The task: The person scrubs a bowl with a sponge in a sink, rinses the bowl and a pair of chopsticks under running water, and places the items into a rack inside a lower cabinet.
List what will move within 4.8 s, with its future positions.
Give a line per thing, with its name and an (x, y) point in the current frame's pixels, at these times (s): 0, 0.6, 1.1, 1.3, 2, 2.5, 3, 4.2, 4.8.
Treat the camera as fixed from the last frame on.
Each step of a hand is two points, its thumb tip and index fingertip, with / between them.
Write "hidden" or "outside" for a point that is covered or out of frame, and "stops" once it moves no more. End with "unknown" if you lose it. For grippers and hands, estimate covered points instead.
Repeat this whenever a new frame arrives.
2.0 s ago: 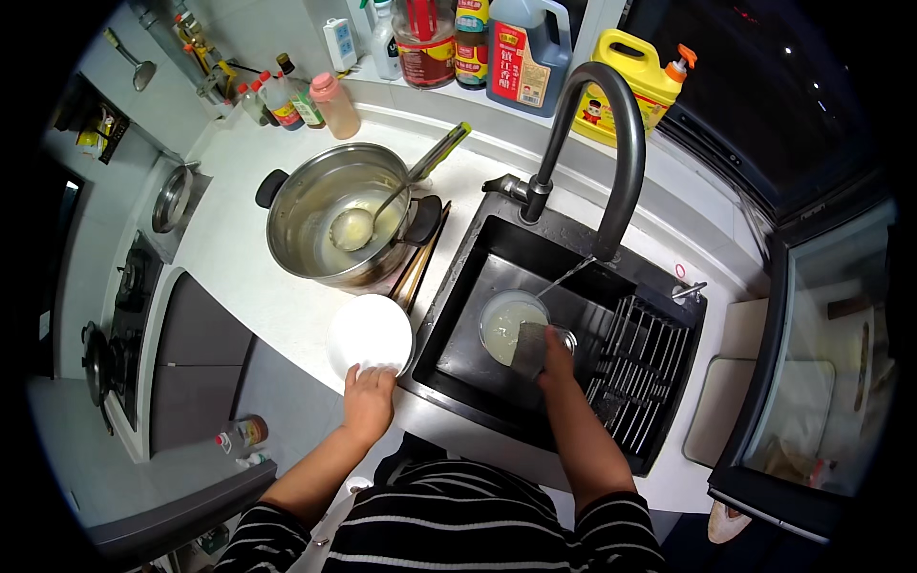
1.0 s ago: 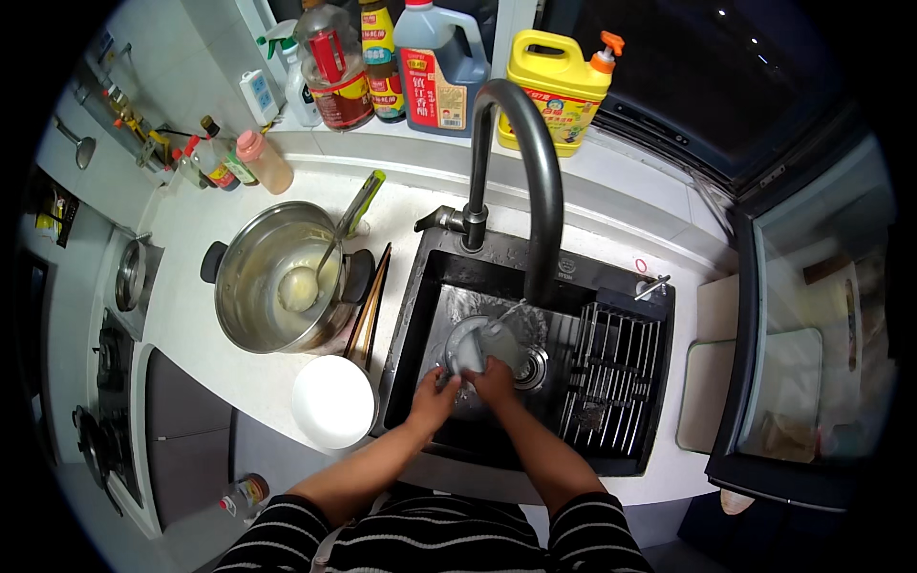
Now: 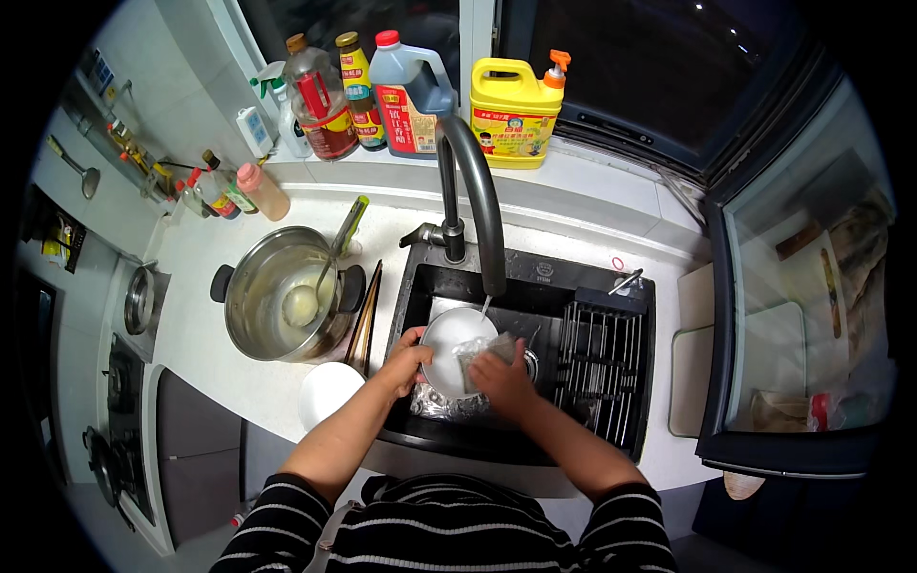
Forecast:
gray scouring sponge cloth: (483, 355) (526, 358) (536, 303) (558, 206) (565, 111) (628, 270) (650, 193) (578, 104) (568, 314)
small deep white bowl: (458, 352) (448, 343) (460, 347) (464, 341) (503, 317) (537, 348) (574, 258) (564, 119) (561, 316)
left hand: (429, 358)/(436, 335) (447, 362)/(418, 325) (450, 351)/(425, 334) (447, 345)/(432, 332) (469, 326)/(477, 309) (500, 377)/(541, 356) (562, 299)/(569, 272) (583, 140)/(540, 141) (546, 349)/(535, 313)
right hand: (481, 383)/(471, 370) (538, 348)/(533, 341) (529, 258)/(525, 277) (563, 153)/(540, 182) (582, 61)/(555, 89) (645, 216)/(618, 252) (663, 157)/(646, 173) (584, 85)/(563, 45) (574, 345)/(561, 319)

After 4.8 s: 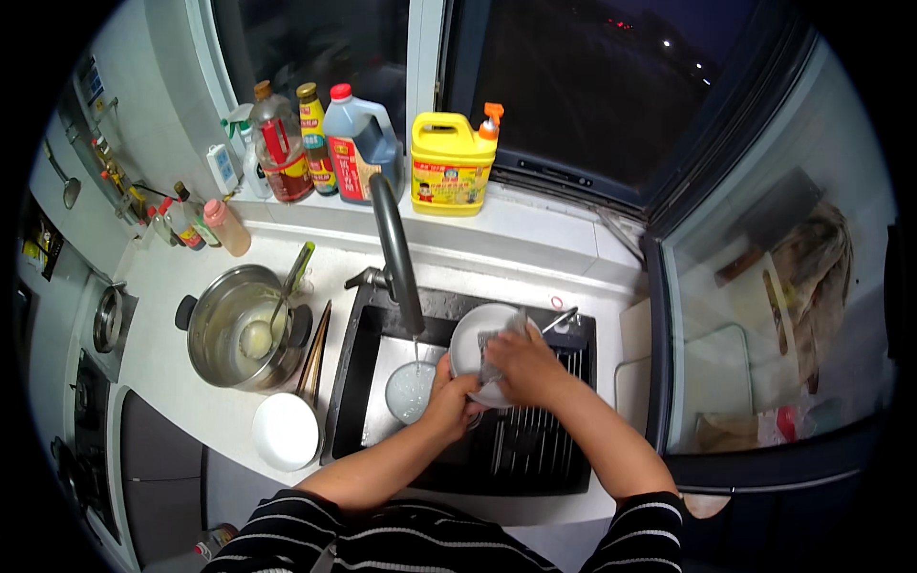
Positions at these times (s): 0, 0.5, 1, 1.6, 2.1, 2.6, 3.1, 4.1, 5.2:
gray scouring sponge cloth: (499, 351) (403, 433) (377, 434) (413, 430) (389, 435) (416, 413) (446, 389) (442, 380) (416, 397)
small deep white bowl: (490, 352) (425, 410) (396, 395) (398, 408) (404, 400) (408, 420) (408, 399) (416, 413) (396, 393)
left hand: (476, 383)/(468, 350) (396, 427)/(400, 399) (374, 406)/(371, 373) (378, 412)/(379, 396) (386, 413)/(381, 396) (386, 395)/(412, 396) (377, 376)/(388, 395) (388, 393)/(388, 422) (381, 383)/(389, 391)
right hand: (505, 379)/(492, 355) (409, 447)/(407, 437) (378, 443)/(378, 426) (413, 443)/(412, 433) (386, 438)/(394, 431) (424, 452)/(424, 440) (442, 399)/(445, 380) (448, 384)/(430, 382) (418, 407)/(421, 390)

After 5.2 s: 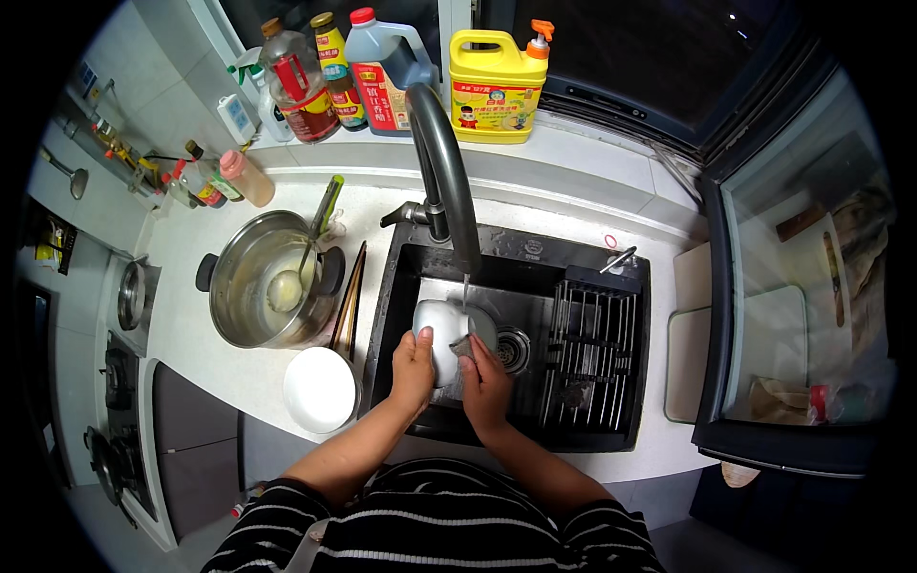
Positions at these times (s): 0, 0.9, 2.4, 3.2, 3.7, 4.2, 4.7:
gray scouring sponge cloth: (464, 345) (447, 346) hidden (519, 366) (443, 337) (486, 365) (441, 370)
wide shallow white bowl: (481, 327) (481, 327) (495, 317) (463, 336) (461, 360) (467, 382) (476, 366)
left hand: (424, 330)/(434, 339) (427, 336)/(441, 336) (448, 387)/(449, 378) (445, 343)/(462, 347) (427, 347)/(449, 356) (440, 359)/(460, 367) (427, 357)/(449, 356)
right hand: (467, 356)/(470, 337) (455, 361)/(456, 333) (516, 336)/(527, 326) (506, 363)/(510, 357) (456, 365)/(445, 346) (485, 378)/(483, 360) (450, 387)/(441, 369)

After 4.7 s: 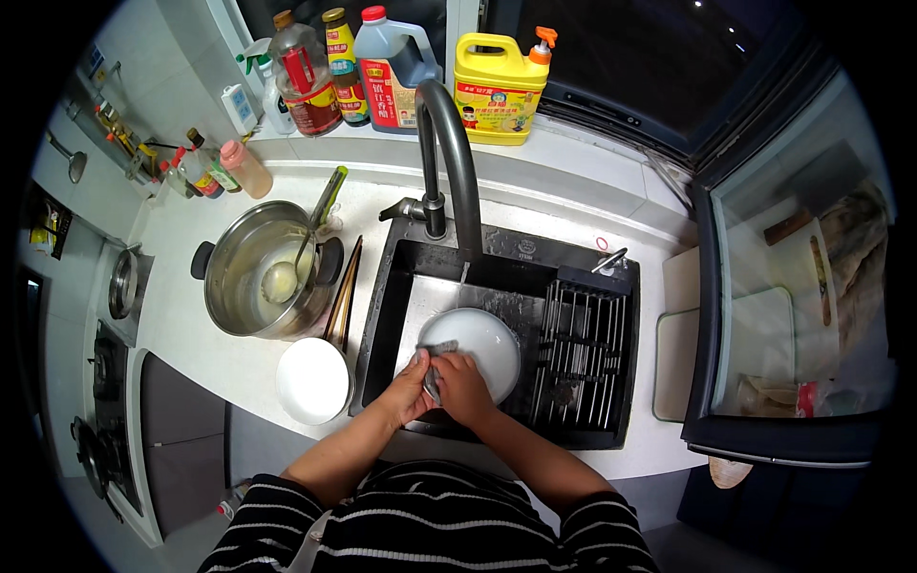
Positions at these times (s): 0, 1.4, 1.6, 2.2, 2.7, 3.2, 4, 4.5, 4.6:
gray scouring sponge cloth: (434, 364) (462, 369) (473, 378) (509, 310) (487, 311) (480, 311) (442, 338) (505, 332) (515, 331)
wide shallow white bowl: (471, 357) (461, 344) (458, 359) (453, 351) (462, 357) (454, 356) (451, 363) (465, 344) (466, 352)
left hand: (420, 351)/(441, 352) (434, 363)/(435, 348) (427, 370)/(431, 353) (436, 368)/(438, 356) (461, 383)/(457, 376) (454, 380)/(452, 370) (460, 377)/(450, 350) (459, 371)/(445, 350) (453, 372)/(445, 351)
right hand: (442, 382)/(434, 363) (465, 397)/(462, 390) (475, 400)/(476, 396) (501, 321)/(500, 310) (484, 319)/(481, 305) (486, 319)/(474, 311) (461, 345)/(461, 325) (520, 340)/(495, 332) (525, 333)/(504, 331)

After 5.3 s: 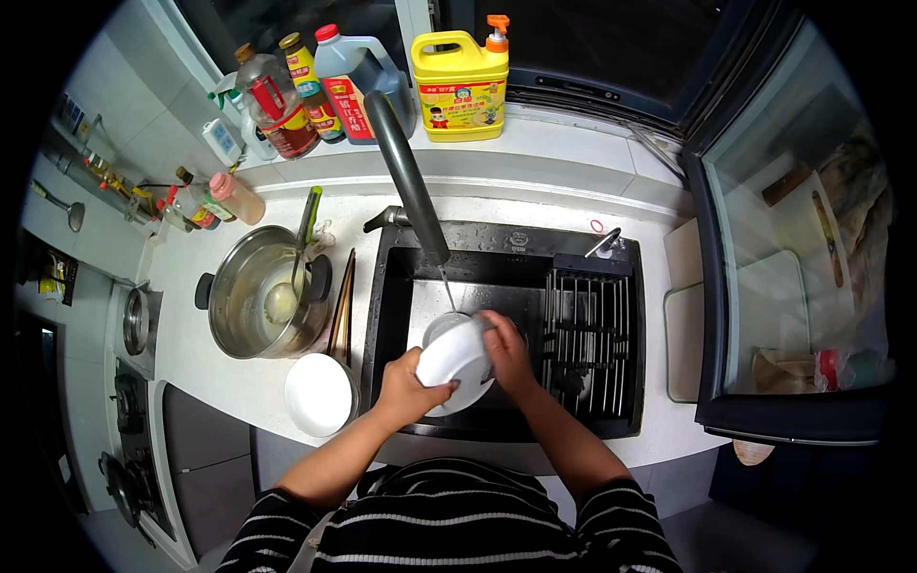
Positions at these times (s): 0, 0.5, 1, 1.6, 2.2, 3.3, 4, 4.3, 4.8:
gray scouring sponge cloth: (483, 327) (500, 334) (454, 324) (480, 329) (488, 355) (482, 362) (481, 325) (467, 313) (490, 316)
wide shallow white bowl: (457, 367) (458, 367) (446, 371) (441, 355) (440, 347) (429, 346) (451, 305) (435, 302) (453, 342)
left hand: (454, 382)/(439, 364) (447, 384)/(442, 358) (449, 387)/(439, 365) (438, 367)/(425, 340) (428, 359)/(421, 338) (399, 334)/(406, 330) (438, 288)/(437, 286) (423, 297)/(422, 294) (433, 360)/(432, 347)
right hand: (484, 338)/(478, 319) (506, 327)/(498, 325) (464, 337)/(467, 315) (478, 340)/(483, 314) (486, 359)/(492, 347) (478, 372)/(479, 356) (486, 314)/(486, 310) (467, 305)/(472, 297) (490, 312)/(480, 317)

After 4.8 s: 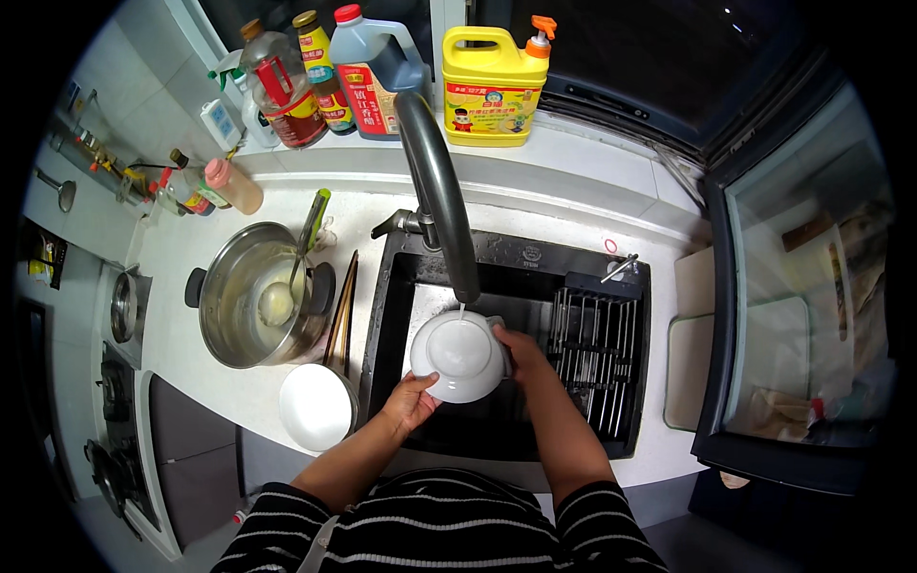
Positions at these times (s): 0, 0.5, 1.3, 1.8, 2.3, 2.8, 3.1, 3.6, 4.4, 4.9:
gray scouring sponge cloth: (497, 329) (462, 364) (447, 345) (441, 345) (457, 317) (469, 332) (463, 322) (466, 324) (436, 332) (430, 356)
wide shallow white bowl: (457, 355) (457, 345) (470, 335) (472, 332) (470, 344) (438, 335) (440, 333) (447, 330) (464, 323) (449, 324)
left hand: (437, 373)/(435, 359) (435, 337)/(449, 341) (438, 379)/(448, 346) (436, 378)/(452, 342) (444, 381)/(449, 340) (429, 376)/(421, 332) (428, 370)/(420, 328) (436, 364)/(426, 321) (439, 367)/(438, 331) (412, 334)/(427, 329)
right hand: (497, 327)/(486, 330) (461, 376)/(458, 353) (454, 363)/(450, 341) (449, 364)/(438, 349) (457, 334)/(462, 303) (477, 312)/(460, 315) (462, 303)/(456, 295) (471, 281)/(469, 308) (457, 352)/(448, 336) (443, 373)/(426, 345)

